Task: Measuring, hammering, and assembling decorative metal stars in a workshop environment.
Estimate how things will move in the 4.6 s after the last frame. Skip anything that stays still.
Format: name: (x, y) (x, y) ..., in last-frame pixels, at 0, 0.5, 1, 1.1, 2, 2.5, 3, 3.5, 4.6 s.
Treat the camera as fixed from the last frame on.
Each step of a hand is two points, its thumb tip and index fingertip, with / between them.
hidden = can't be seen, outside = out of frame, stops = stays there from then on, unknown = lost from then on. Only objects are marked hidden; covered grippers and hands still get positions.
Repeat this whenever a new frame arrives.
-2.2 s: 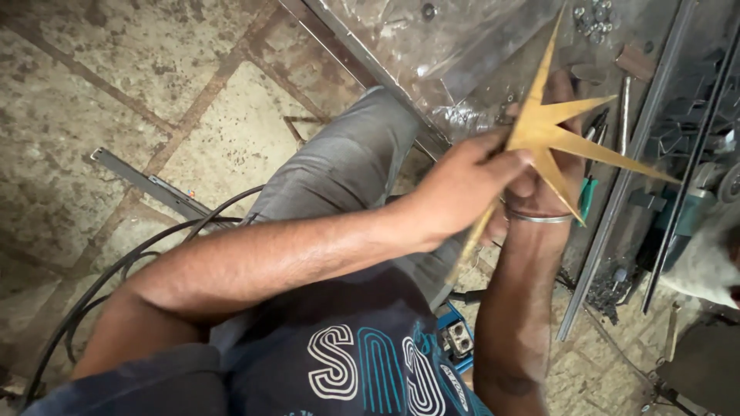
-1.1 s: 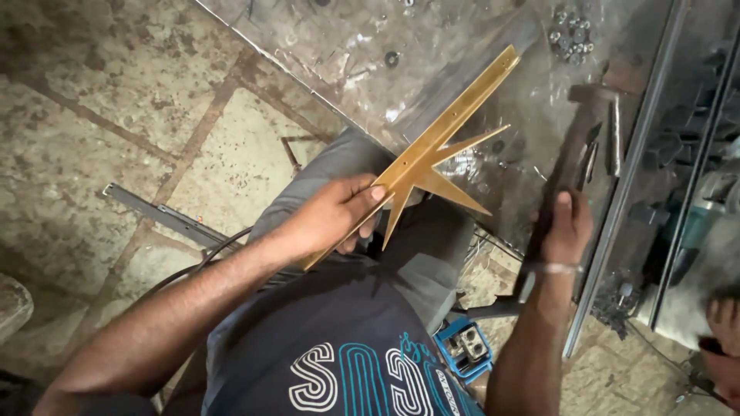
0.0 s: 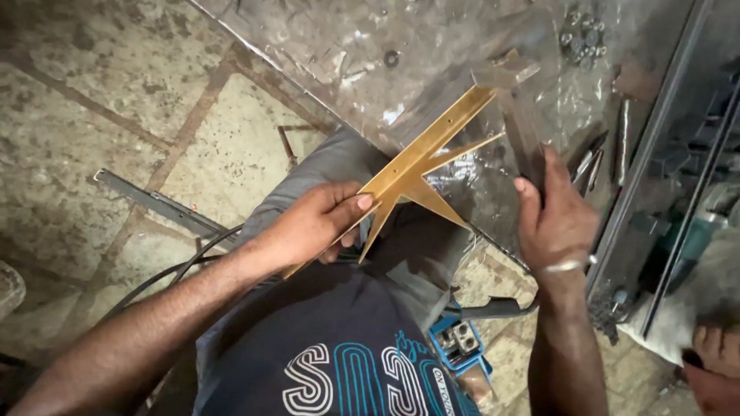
brass half-star piece: (405, 173) (402, 178) (398, 178) (397, 178) (454, 179) (533, 147) (544, 140) (510, 144) (404, 165)
hammer: (526, 144) (537, 135) (538, 132) (539, 133) (578, 112) (574, 85) (574, 85) (574, 85) (610, 150)
left hand: (369, 199)/(374, 217) (361, 203)/(363, 223) (360, 204)/(367, 216) (358, 204)/(366, 217) (429, 231)/(428, 170) (554, 202)/(515, 128) (538, 174)/(528, 125) (485, 181)/(485, 148) (370, 190)/(372, 211)
right hand: (521, 182)/(549, 153) (536, 178)/(561, 150) (529, 170)/(560, 145) (537, 172)/(563, 145) (545, 148)/(570, 123) (555, 125)/(545, 68) (564, 127)/(544, 67) (521, 136)/(521, 83) (580, 182)/(594, 175)

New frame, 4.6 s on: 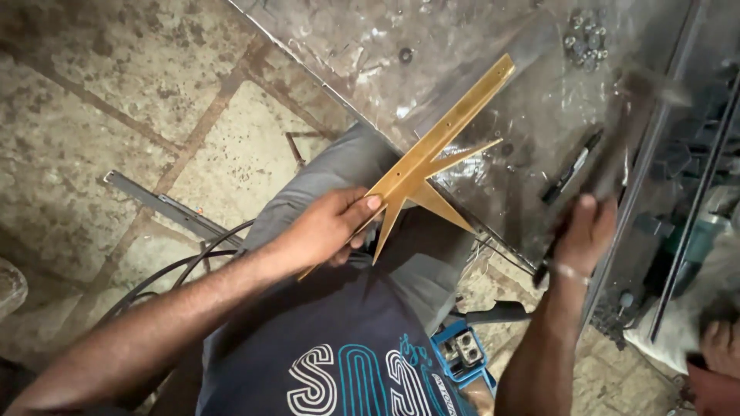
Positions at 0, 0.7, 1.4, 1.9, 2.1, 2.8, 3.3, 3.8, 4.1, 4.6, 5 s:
brass half-star piece: (410, 176) (404, 176) (402, 180) (402, 180) (401, 182) (463, 182) (539, 145) (551, 143) (517, 150) (407, 150) (405, 161)
hammer: (608, 168) (530, 139) (534, 143) (592, 153) (537, 145) (554, 99) (554, 99) (554, 99) (554, 99) (554, 99) (588, 128)
left hand: (377, 200)/(378, 221) (372, 199)/(379, 209) (368, 203)/(372, 220) (366, 202)/(373, 215) (367, 203)/(372, 222) (442, 235)/(438, 181) (559, 202)/(508, 142) (574, 195)/(551, 155) (501, 187)/(493, 161) (397, 154)/(392, 180) (395, 160)/(391, 183)
right hand: (579, 198)/(592, 192) (529, 188)/(544, 172) (536, 188)/(556, 170) (561, 202)/(565, 190) (546, 185)/(559, 178) (521, 169)/(558, 130) (552, 190)/(556, 116) (574, 159)/(546, 116) (559, 164)/(531, 125) (523, 164)/(553, 138) (561, 160)/(590, 156)

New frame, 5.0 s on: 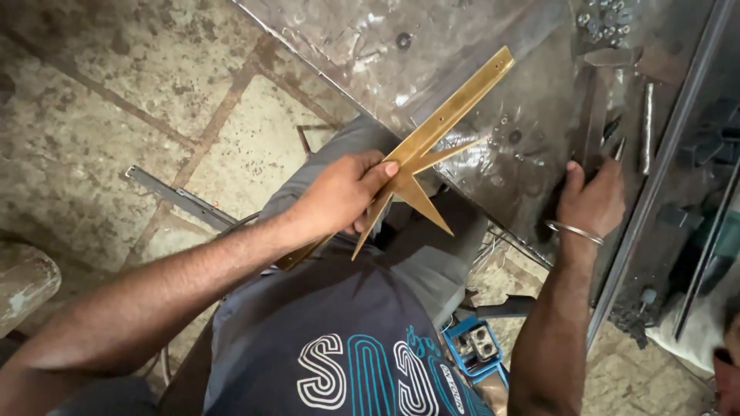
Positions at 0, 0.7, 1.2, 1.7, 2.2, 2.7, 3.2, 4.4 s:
brass half-star piece: (405, 165) (395, 168) (392, 169) (393, 165) (389, 166) (389, 166) (377, 170) (503, 155)
hammer: (593, 133) (522, 130) (520, 129) (570, 141) (527, 123) (523, 128) (517, 122) (573, 118)
left hand: (394, 164)/(390, 187) (385, 168)/(378, 194) (383, 167)/(373, 194) (383, 165)/(372, 190) (378, 168)/(369, 193) (379, 167)/(371, 192) (367, 169)/(365, 194) (502, 187)/(496, 149)
right hand: (573, 164)/(604, 160) (534, 179)/(554, 159) (540, 179)/(559, 157) (549, 197)/(561, 174) (544, 186)/(565, 157) (543, 186)/(563, 152) (531, 173)/(560, 140) (537, 185)/(552, 116)

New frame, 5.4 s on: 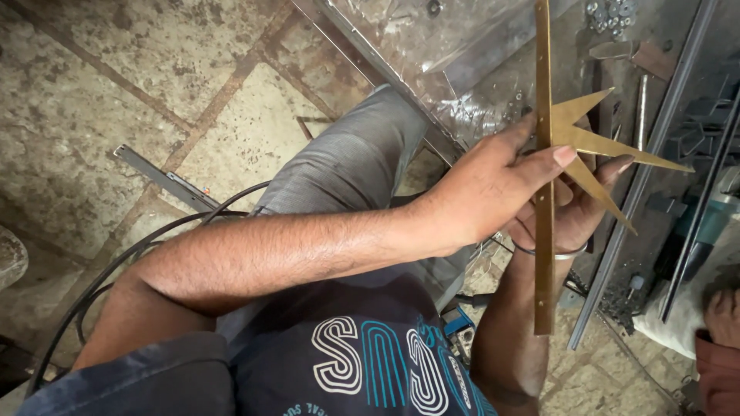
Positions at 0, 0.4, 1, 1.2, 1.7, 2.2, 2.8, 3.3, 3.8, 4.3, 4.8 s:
brass half-star piece: (555, 139) (551, 142) (564, 145) (560, 145) (486, 149) (436, 143) (422, 147) (399, 125) (390, 110) stops
hammer: (604, 121) (604, 121) (604, 121) (604, 121) (604, 121) (604, 121) (615, 127) (627, 162) (564, 138) (542, 139) (548, 138)
left hand: (565, 155)/(563, 123) (562, 170)/(530, 115) (572, 146)/(544, 103) (566, 152)/(541, 104) (458, 161)/(466, 142) (419, 140)/(423, 159) (408, 147)/(400, 175) (385, 130)/(375, 147) (382, 107)/(360, 122) (379, 106)/(358, 130) (378, 110)/(354, 125)
right hand: (618, 172)/(586, 150) (629, 156)/(577, 106) (620, 147)/(581, 110) (615, 150)/(570, 120) (525, 163)/(539, 128) (474, 186)/(516, 145) (587, 178)/(621, 169) (577, 211)/(576, 204) (542, 195)/(573, 174) (530, 194)/(559, 167) (534, 193)/(564, 168)

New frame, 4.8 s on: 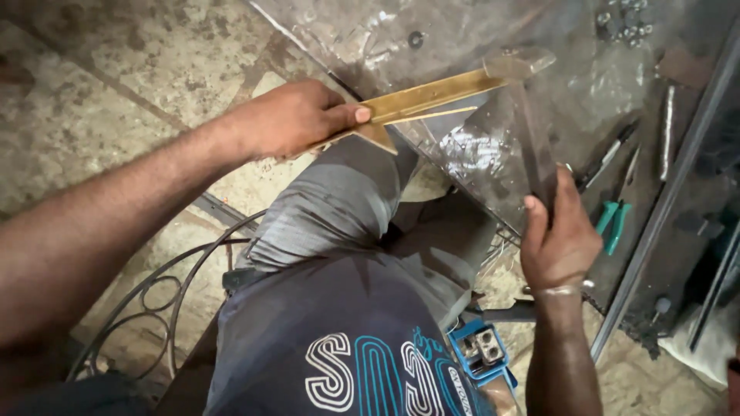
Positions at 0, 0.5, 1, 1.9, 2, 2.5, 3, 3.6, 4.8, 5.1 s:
brass half-star piece: (378, 116) (377, 115) (377, 118) (419, 170) (450, 175) (557, 146) (580, 153) (585, 151) (417, 183) (423, 185)
hammer: (535, 144) (595, 168) (530, 152) (636, 140) (632, 136) outside stops
left hand: (367, 115)/(347, 130) (367, 112)/(346, 133) (367, 112)/(346, 134) (390, 176)/(400, 181) (424, 189)/(437, 183) (560, 190)/(553, 146) (577, 173)/(565, 130) (581, 169)/(594, 132) (404, 180)/(404, 190) (412, 188)/(405, 200)
right hand: (533, 200)/(564, 174) (543, 208)/(566, 187) (526, 204)/(555, 176) (605, 189)/(653, 171) (600, 185)/(651, 170) (604, 230)/(606, 145) (649, 163)/(607, 135) (659, 158)/(612, 138) (442, 224)/(453, 196) (443, 236)/(453, 213)

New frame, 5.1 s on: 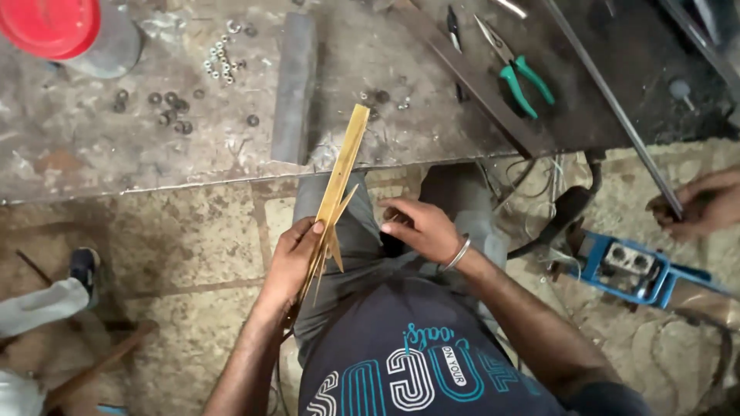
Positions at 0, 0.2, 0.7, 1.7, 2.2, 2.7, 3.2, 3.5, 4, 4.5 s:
brass half-star piece: (331, 210) (332, 220) (317, 226) (250, 237) (270, 188) (248, 197) (222, 208) (205, 215) (191, 247) (251, 210)
grey steel block: (295, 89) (295, 89) (295, 89) (295, 89) (295, 89) (252, 67) (268, 93) (242, 81) (257, 69) (270, 53)
left hand: (320, 223)/(331, 231) (323, 229)/(332, 239) (310, 233)/(318, 244) (243, 251)/(262, 258) (258, 203)/(271, 213) unknown
right hand: (384, 228)/(380, 202) (395, 226)/(395, 200) (405, 209)/(411, 184) (361, 72)/(375, 38) (480, 17)/outside (277, 98)/(230, 63) (263, 119)/(244, 98) (241, 107)/(225, 54) (231, 57)/(276, 43) (283, 38)/outside

